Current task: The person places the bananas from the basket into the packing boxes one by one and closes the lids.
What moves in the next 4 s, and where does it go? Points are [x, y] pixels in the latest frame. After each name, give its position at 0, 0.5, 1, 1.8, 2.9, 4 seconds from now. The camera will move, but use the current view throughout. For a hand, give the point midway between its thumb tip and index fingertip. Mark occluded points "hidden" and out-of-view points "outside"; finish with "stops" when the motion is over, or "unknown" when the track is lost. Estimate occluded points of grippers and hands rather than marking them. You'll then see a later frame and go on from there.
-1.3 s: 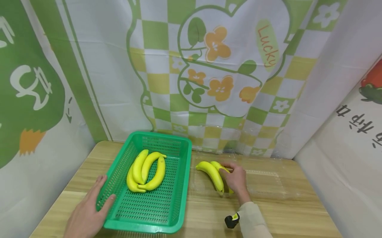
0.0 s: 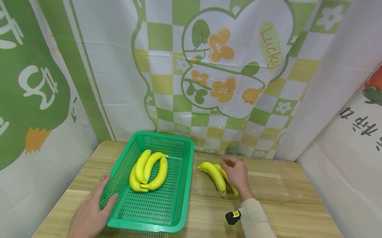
right hand: [215, 159] [211, 153] [200, 149] [178, 145] [156, 144] [155, 152]

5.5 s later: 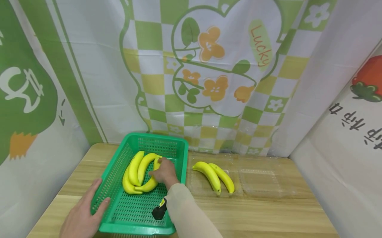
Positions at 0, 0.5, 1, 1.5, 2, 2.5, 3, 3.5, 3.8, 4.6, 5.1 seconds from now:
yellow banana: [153, 180] [159, 183] [159, 182] [160, 179] [157, 174] [160, 166] [160, 163] [159, 162] [159, 162] [161, 160] [168, 159]
right hand: [150, 165] [154, 165] [152, 166] [149, 163] [148, 157] [149, 151] [149, 149] [148, 148] [148, 148] [150, 147] [158, 145]

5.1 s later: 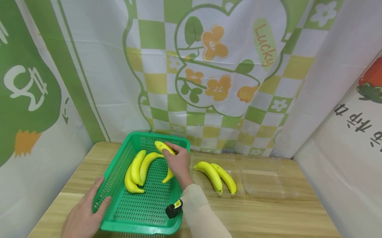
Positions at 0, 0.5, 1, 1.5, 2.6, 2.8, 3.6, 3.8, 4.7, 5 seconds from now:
yellow banana: [169, 159] [174, 160] [175, 162] [178, 161] [207, 168] [213, 168] [222, 171] stops
right hand: [160, 144] [164, 146] [166, 148] [169, 147] [196, 153] [201, 155] [211, 158] [211, 160] stops

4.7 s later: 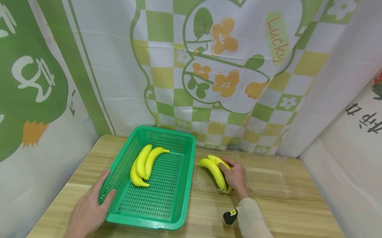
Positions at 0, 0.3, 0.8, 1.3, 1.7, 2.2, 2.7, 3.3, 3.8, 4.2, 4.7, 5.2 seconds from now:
left hand: [109, 176] [109, 176] [109, 176] [109, 177] [109, 177] [133, 161] [188, 129] [196, 118] [198, 128] [199, 140] [205, 160] [219, 183]
right hand: [214, 159] [214, 159] [214, 159] [214, 158] [218, 156] [233, 148] [244, 131] [246, 124] [251, 135] [251, 153] [248, 164] [248, 178]

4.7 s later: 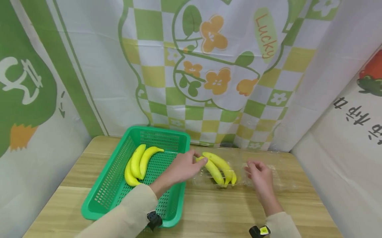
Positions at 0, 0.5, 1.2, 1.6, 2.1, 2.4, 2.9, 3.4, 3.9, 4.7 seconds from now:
left hand: [199, 157] [213, 179] [201, 182] [199, 181] [199, 182] [198, 183] [198, 184] [198, 182] [203, 187] [199, 197]
right hand: [242, 160] [242, 174] [229, 183] [230, 181] [231, 180] [231, 180] [232, 181] [232, 181] [231, 183] [220, 166]

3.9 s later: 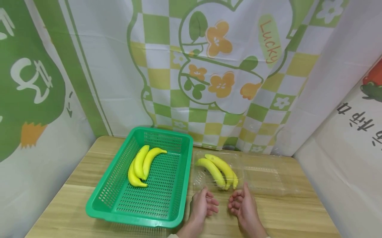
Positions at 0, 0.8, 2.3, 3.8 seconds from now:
left hand: [205, 188] [201, 199] [108, 176] [106, 174]
right hand: [233, 186] [222, 168] [180, 136] [149, 137]

